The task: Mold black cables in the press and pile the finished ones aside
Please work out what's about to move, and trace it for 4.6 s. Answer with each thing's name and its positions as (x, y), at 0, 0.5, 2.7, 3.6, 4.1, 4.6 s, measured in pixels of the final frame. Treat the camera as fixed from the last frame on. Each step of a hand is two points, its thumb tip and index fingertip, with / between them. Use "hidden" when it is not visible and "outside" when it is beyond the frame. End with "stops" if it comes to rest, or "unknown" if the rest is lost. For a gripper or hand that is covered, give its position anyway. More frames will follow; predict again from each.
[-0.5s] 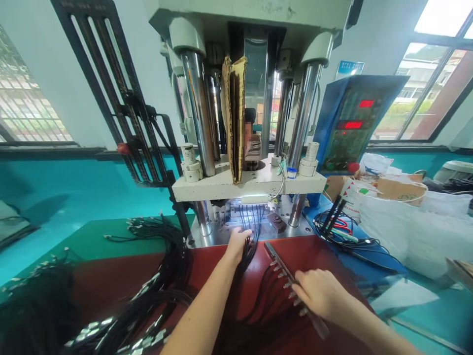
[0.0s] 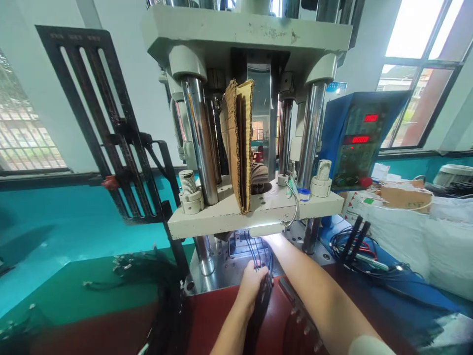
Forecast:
metal fixture bar: hidden hidden hidden (295, 266) (305, 272) (312, 267)
bundle of black cables: (264, 281) (264, 287) (274, 288) outside outside outside
left hand: (269, 267)/(264, 264) (270, 272)/(266, 268) (272, 258)/(283, 258) outside outside outside

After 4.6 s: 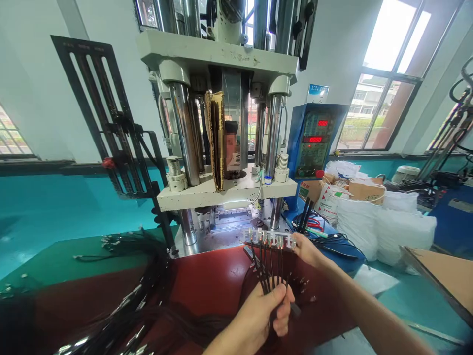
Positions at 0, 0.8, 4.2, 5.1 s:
metal fixture bar: (271, 234) hidden (259, 239) (259, 239)
bundle of black cables: hidden hidden (238, 232) (234, 241)
left hand: (286, 284)/(289, 298) (294, 295)/(298, 312) (238, 234)/(232, 230) (216, 225)/(226, 220)
right hand: (287, 243)/(287, 244) (377, 275)/(387, 280) (246, 218)/(241, 215) (246, 219)/(240, 217)

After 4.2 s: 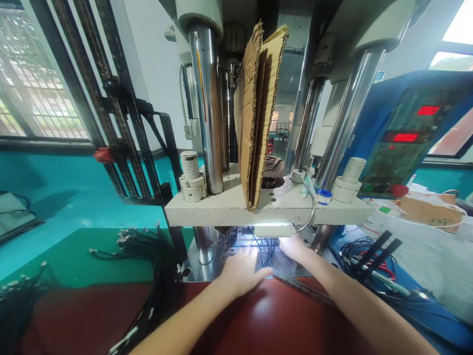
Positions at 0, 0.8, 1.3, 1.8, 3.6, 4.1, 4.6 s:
bundle of black cables: (265, 256) (260, 268) (262, 266) (261, 265) stops
left hand: (269, 268)/(259, 256) (239, 243)/(251, 237) (236, 230)/(240, 224) (239, 224)/(238, 226) (255, 246)/(256, 230) (258, 244)/(256, 231) (259, 242)/(256, 230)

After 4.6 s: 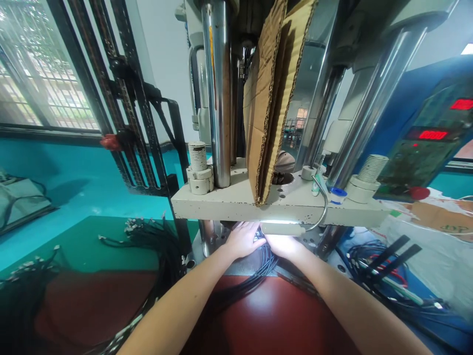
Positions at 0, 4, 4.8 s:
bundle of black cables: (264, 266) (248, 280) (248, 280)
left hand: (264, 240)/(261, 227) outside unknown
right hand: (269, 236)/(258, 231) outside outside

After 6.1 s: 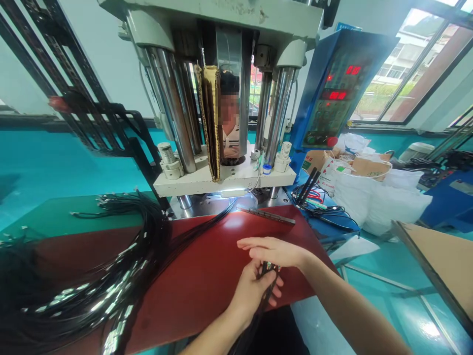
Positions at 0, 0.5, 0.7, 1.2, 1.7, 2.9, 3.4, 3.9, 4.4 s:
metal fixture bar: (269, 215) (269, 215) (269, 215) (264, 212) (275, 241) (277, 242) (278, 241) (273, 241) (271, 242)
bundle of black cables: (265, 286) (257, 278) (253, 277) (251, 281) (256, 281) (257, 283) (258, 283) (260, 287) (250, 287)
left hand: (278, 270)/(275, 271) (267, 255)/(265, 262) (265, 255)/(262, 261) (264, 259)/(260, 262) (278, 263)/(267, 267) (272, 256)/(272, 260) (273, 258)/(266, 261) (281, 265)/(271, 268) (256, 247)/(257, 251)
right hand: (249, 254)/(237, 246) (253, 226)/(245, 227) (278, 223)/(270, 211) (286, 218)/(278, 213) (284, 248)/(276, 253) (285, 253)/(275, 247) (286, 255)/(277, 251) (282, 257)/(272, 250) (281, 256)/(272, 248)

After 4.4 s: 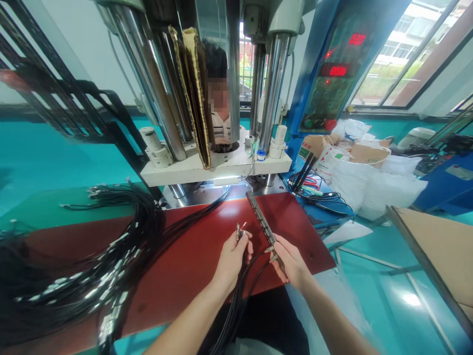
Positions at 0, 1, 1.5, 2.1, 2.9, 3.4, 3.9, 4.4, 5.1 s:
metal fixture bar: (265, 229) (258, 229) (249, 228) (255, 229) (252, 227) (247, 230) (245, 231) (237, 235) (236, 236)
left hand: (250, 234)/(251, 237) (265, 242)/(263, 249) (262, 243)/(261, 250) (252, 233)/(251, 239) (262, 237)/(258, 247) (239, 229)/(245, 234) (250, 232)/(244, 242) (247, 231)/(242, 242) (242, 234)/(241, 251)
right hand: (274, 242)/(266, 234) (271, 242)/(263, 236) (266, 247)/(259, 237) (272, 242)/(264, 237) (271, 243)/(262, 237) (268, 243)/(261, 237) (267, 245)/(259, 240) (262, 247)/(255, 242) (268, 248)/(260, 239)

